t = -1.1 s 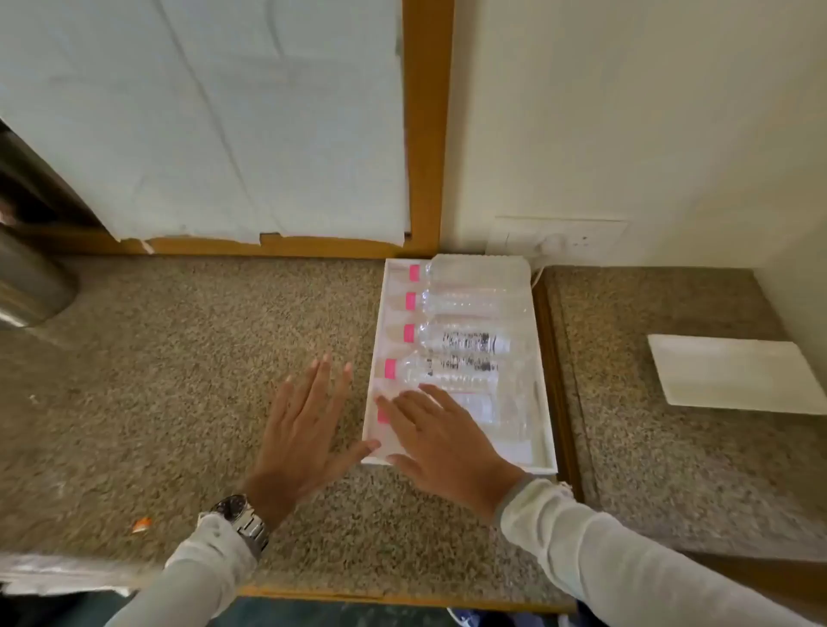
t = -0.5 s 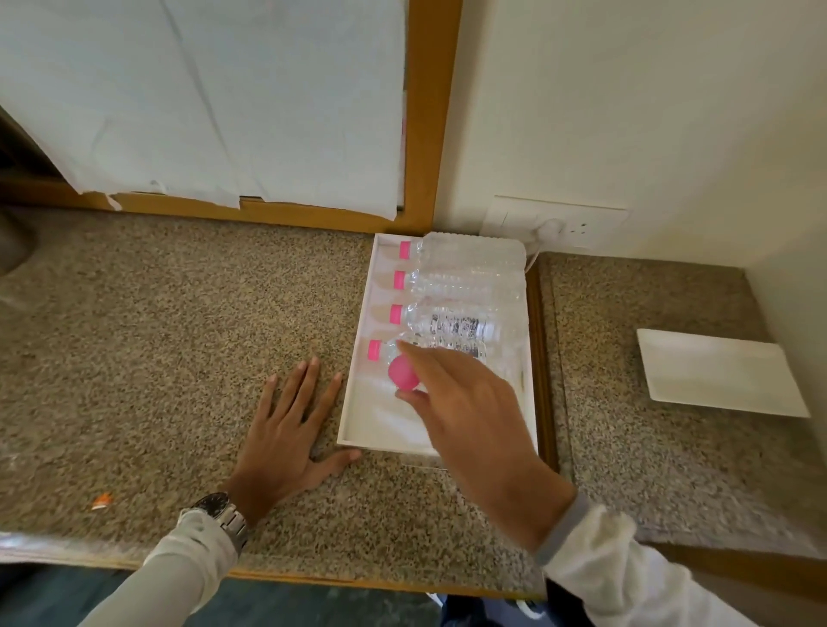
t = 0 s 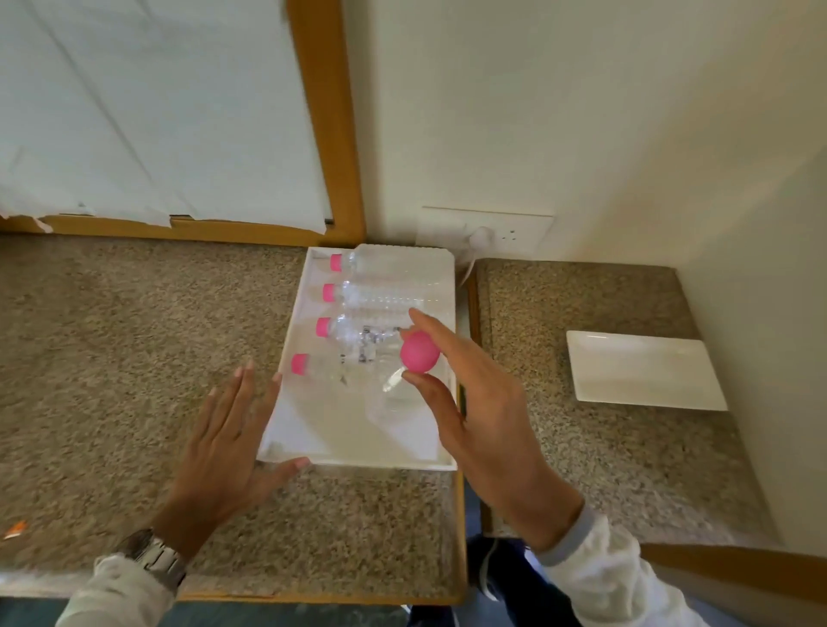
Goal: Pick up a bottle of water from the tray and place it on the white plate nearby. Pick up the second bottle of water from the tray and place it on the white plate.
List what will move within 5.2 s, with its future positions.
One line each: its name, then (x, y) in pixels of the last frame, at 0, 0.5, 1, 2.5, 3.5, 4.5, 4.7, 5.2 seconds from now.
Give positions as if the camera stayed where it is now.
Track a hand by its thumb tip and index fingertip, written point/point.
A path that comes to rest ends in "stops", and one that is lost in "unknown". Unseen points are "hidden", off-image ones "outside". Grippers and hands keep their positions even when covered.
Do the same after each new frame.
clear water bottle with pink cap: (408, 370) (654, 319) (657, 347) stops
clear water bottle with pink cap: (360, 368) (360, 368) (360, 368) (368, 368) (613, 278) (755, 343) (743, 347) (746, 348)
left hand: (307, 457)/(275, 383) (575, 417)/(534, 338) (597, 410)/(550, 349) (270, 442)/(248, 382) (456, 394)/(418, 321) (600, 416)/(552, 352) stops
right hand: (409, 368)/(418, 305) (681, 316)/(687, 273) (684, 337)/(684, 303) (309, 387)/(299, 382) (630, 268)/(647, 233) (763, 338)/(757, 318) (746, 346)/(747, 323) (747, 351)/(745, 322)

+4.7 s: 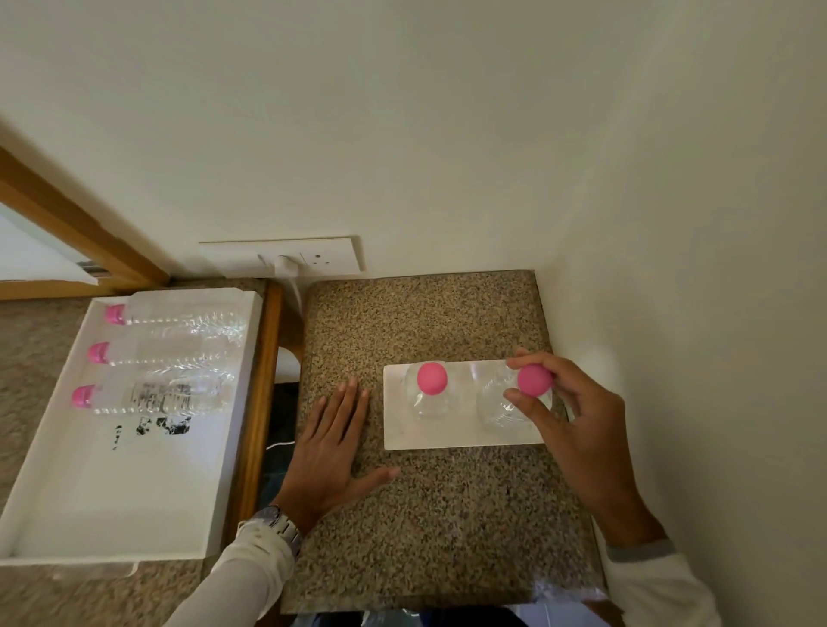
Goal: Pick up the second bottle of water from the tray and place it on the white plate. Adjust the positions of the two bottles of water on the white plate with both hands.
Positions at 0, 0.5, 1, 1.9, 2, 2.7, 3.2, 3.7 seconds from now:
clear water bottle with pink cap: (430, 389) (430, 389) (430, 389) (404, 407) (395, 411) (379, 417) (376, 418) (367, 421)
clear water bottle with pink cap: (512, 394) (512, 396) (512, 395) (490, 398) (482, 406) (473, 425) (470, 425) (479, 419)
white rectangular plate: (469, 403) (469, 403) (469, 403) (444, 413) (439, 419) (426, 427) stops
left hand: (398, 471)/(363, 394) (394, 468)/(361, 391) (380, 414)/(369, 387) (371, 416)/(373, 383) (368, 419)/(369, 387) (357, 415)/(358, 379) (378, 466)/(371, 392) (390, 461)/(381, 407)
right hand: (508, 396)/(514, 364) (502, 404)/(513, 363) (556, 381)/(546, 367) (514, 406)/(512, 351) (511, 407)/(506, 346) (493, 425)/(490, 371) (449, 478)/(457, 393) (452, 459)/(462, 403)

